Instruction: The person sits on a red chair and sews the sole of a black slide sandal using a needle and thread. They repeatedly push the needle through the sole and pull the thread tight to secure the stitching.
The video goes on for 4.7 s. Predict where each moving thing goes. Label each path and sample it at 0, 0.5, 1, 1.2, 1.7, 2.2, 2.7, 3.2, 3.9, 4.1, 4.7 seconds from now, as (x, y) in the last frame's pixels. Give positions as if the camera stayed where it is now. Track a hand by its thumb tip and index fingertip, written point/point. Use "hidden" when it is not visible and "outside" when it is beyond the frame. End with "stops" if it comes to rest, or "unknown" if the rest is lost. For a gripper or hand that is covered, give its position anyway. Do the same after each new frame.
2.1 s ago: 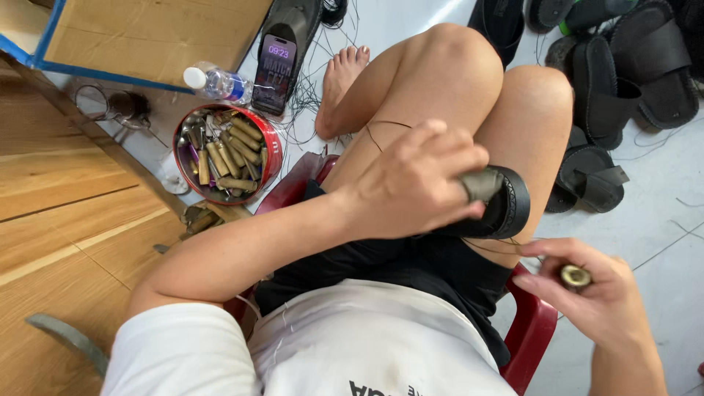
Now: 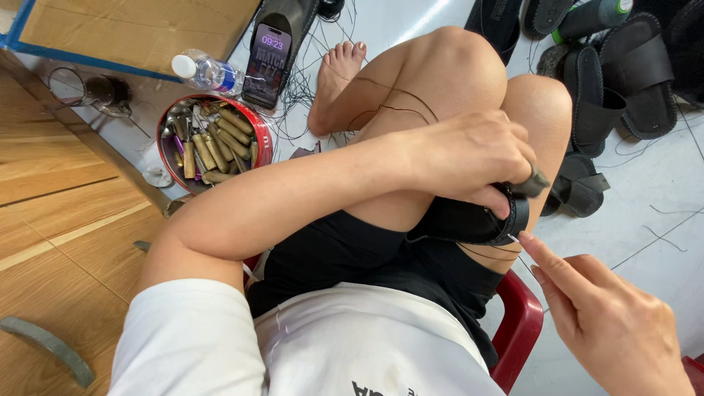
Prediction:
black slide sandal: (468, 220) (467, 216) (492, 199) (498, 218) (505, 214) (499, 210) (506, 216) (499, 217) (493, 207) (503, 193) (503, 193)
brass-handled sewing awl: (544, 264) (555, 262) (546, 265) (544, 267) (545, 265) (532, 247) (534, 257) (582, 301) (572, 272) (569, 263) (635, 247)
black sewing thread: (407, 108) (407, 108) (391, 182) (390, 179) (400, 189) (404, 189) (403, 190) (380, 175) (420, 148) (393, 171) (524, 250)
left hand: (508, 226)/(509, 186) (515, 221)/(518, 200) (479, 269)/(483, 253) (494, 232)/(493, 223) (486, 235)/(492, 214) (486, 234)/(492, 210) (492, 242)/(503, 215) (471, 202)/(471, 199) (470, 215)/(447, 213) (498, 247)/(471, 249) (558, 124)/(501, 66)
right hand: (552, 279)/(530, 239) (538, 262)/(534, 251) (529, 269)/(545, 239) (527, 263)/(535, 234) (552, 276)/(533, 246) (533, 256)/(533, 241) (557, 273)/(535, 238) (573, 306)/(559, 267) unknown

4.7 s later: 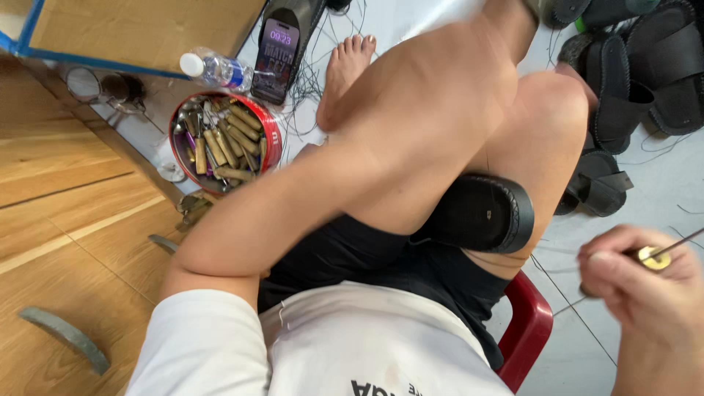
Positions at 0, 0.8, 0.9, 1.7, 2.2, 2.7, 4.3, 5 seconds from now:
black slide sandal: (479, 213) (471, 222) (471, 221) (507, 207) (503, 223) (508, 215) (491, 216) (483, 209)
brass-handled sewing awl: (649, 259) (545, 253) (545, 253) (562, 267) (548, 264) (543, 247) hidden (590, 229)
black sewing thread: (528, 259) (424, 111) (424, 111) (403, 161) (406, 168) (414, 177) (414, 154) (543, 167)
left hand: (563, 133)/(506, 69) (516, 233)/(497, 191) (519, 230)/(501, 190) (494, 256)/(498, 256) (488, 229)/(494, 213) (495, 240)/(500, 208) (468, 217)/(442, 213) (625, 63)/(597, 72)
right hand: (586, 264)/(583, 266) (564, 278)/(542, 235) (558, 277)/(542, 240) (541, 272)/(549, 239) (567, 283)/(546, 245) (549, 262)/(545, 241) unknown

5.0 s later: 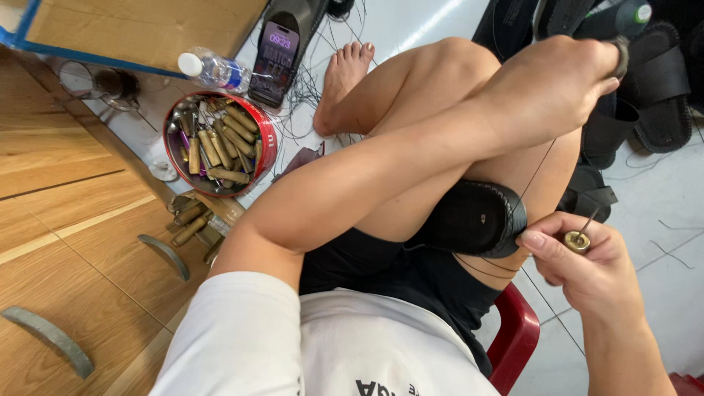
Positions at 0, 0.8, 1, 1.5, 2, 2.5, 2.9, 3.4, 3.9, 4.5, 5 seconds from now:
black slide sandal: (475, 218) (448, 277) (459, 318) (459, 318) (452, 315) (452, 307) (462, 280) (453, 269) (454, 275) (449, 272) (447, 290)
brass-handled sewing awl: (576, 240) (489, 318) (545, 347) (484, 353) (473, 344) (486, 349) (475, 334) (475, 341) (505, 387) (580, 387) (506, 349)
black sewing thread: (533, 178) (388, 269) (425, 282) (428, 291) (354, 208) (354, 208) (360, 214) (356, 234) (483, 249) (359, 212) (486, 277)
left hand: (613, 84)/(586, 91) (285, 275)/(289, 266) (400, 300)/(414, 250) (412, 258)/(434, 241) (460, 321)/(457, 287) (469, 319)/(466, 291) (445, 324)/(433, 316) (444, 331)/(450, 320) (419, 297)/(433, 298) (434, 308)/(415, 294) (529, 282)/(545, 282)
right hand: (530, 234)/(531, 244) (464, 316)/(481, 287) (504, 337)/(504, 312) (486, 365)/(478, 337) (479, 367)/(475, 332) (475, 354)/(472, 340) (473, 350)/(475, 339) (479, 356)/(480, 330) (498, 390)/(487, 371) (587, 355)/(587, 367) (477, 344)/(472, 347)

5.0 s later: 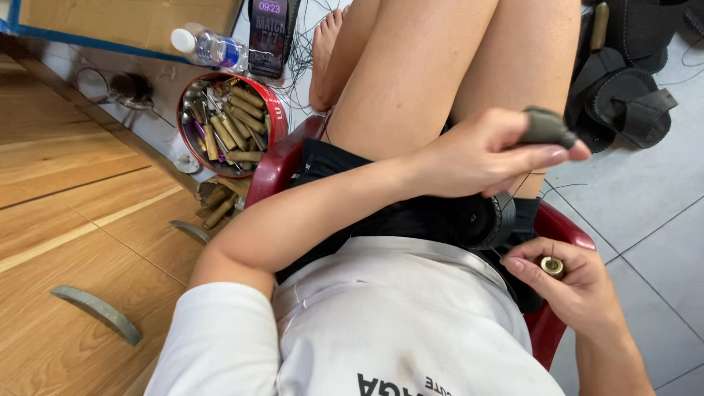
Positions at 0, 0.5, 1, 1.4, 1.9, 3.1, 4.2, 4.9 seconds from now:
black slide sandal: (475, 215) (475, 215) (486, 207) (495, 208) (473, 181) (472, 187) (451, 168) (490, 195)
brass-handled sewing awl: (551, 265) (605, 254) (519, 262) (520, 253) (529, 263) (641, 271) (605, 239) (531, 248)
black sewing thread: (517, 189) (407, 151) (406, 130) (412, 128) (396, 146) (376, 147) (402, 147) (404, 128)
left hand: (561, 166)/(583, 165) (534, 253)/(531, 204) (471, 244)/(468, 203) (479, 249)/(476, 213) (480, 242)/(487, 231) (474, 232)/(447, 222) (535, 246)/(497, 228) (482, 252)/(475, 210)
right hand: (516, 265)/(511, 270) (558, 256)/(563, 250) (530, 279)/(515, 246) (521, 267)/(522, 249) (513, 269)/(528, 240) (587, 272)/(594, 275) (576, 247)/(575, 217) (542, 273)/(526, 239)

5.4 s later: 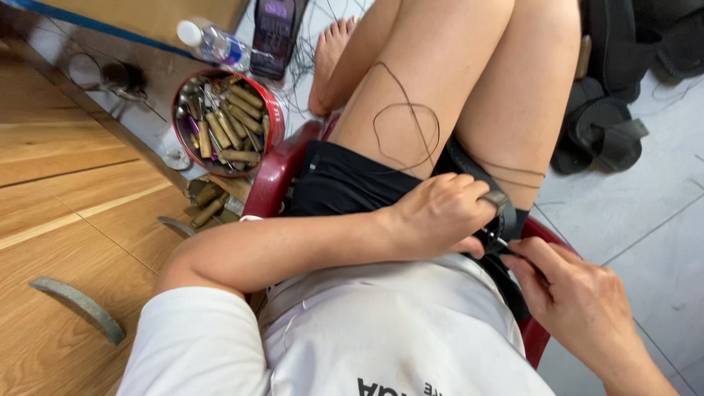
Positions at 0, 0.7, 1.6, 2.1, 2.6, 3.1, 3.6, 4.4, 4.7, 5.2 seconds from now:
black slide sandal: (484, 198) (478, 208) (472, 199) (472, 203) (472, 203) (472, 203) (473, 218) (475, 217) (468, 182) (478, 196)
brass-handled sewing awl: (526, 262) (527, 265) (646, 297) (556, 250) (564, 237) (562, 254) (530, 260) (532, 258) (532, 255) (544, 253)
black sewing thread: (409, 134) (399, 138) (385, 159) (516, 180) (511, 185) (473, 120) (400, 118) (400, 118) (377, 142) (384, 147)
left hand: (478, 257)/(472, 221) (463, 222)/(458, 213) (467, 229)/(443, 219) (552, 152)/(572, 156) (528, 121)/(529, 126) (461, 73)/(456, 63) (491, 229)/(478, 202) (498, 227)/(492, 198) (466, 253)/(463, 245) (462, 221)/(458, 209)
right hand: (514, 265)/(519, 256) (526, 281)/(514, 248) (655, 254)/(664, 280) (520, 262)/(515, 262) (519, 245)/(514, 248) (553, 262)/(535, 228) (544, 279)/(521, 240) (520, 264)/(523, 260) (521, 266)/(529, 241) (550, 273)/(532, 235)

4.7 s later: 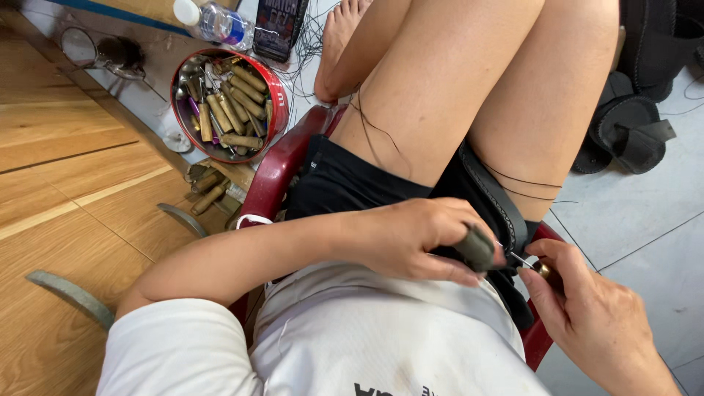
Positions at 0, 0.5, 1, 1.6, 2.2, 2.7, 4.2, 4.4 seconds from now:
black slide sandal: (484, 200) (493, 210) (497, 232) (495, 224) (487, 203) (487, 203) (494, 208) (496, 210)
brass-handled sewing awl: (544, 272) (559, 274) (589, 292) (585, 265) (566, 272) (600, 262) (565, 264) (562, 266)
black sewing thread: (387, 148) (394, 149) (389, 133) (413, 142) (529, 267) (462, 126) (456, 107) (456, 107)
left hand: (477, 278)/(474, 267) (474, 235)/(470, 222) (506, 194)/(484, 195) (495, 230)/(484, 227) (497, 272)/(481, 275) (536, 79)/(484, 76) (502, 270)/(490, 226) (503, 271)/(488, 226)
right hand: (532, 283)/(542, 256) (563, 294)/(547, 254) (538, 299)/(537, 268) (528, 253)/(527, 239) (538, 293)/(542, 264) (559, 268)/(548, 266) (546, 274)/(539, 264) (541, 268)/(537, 263)

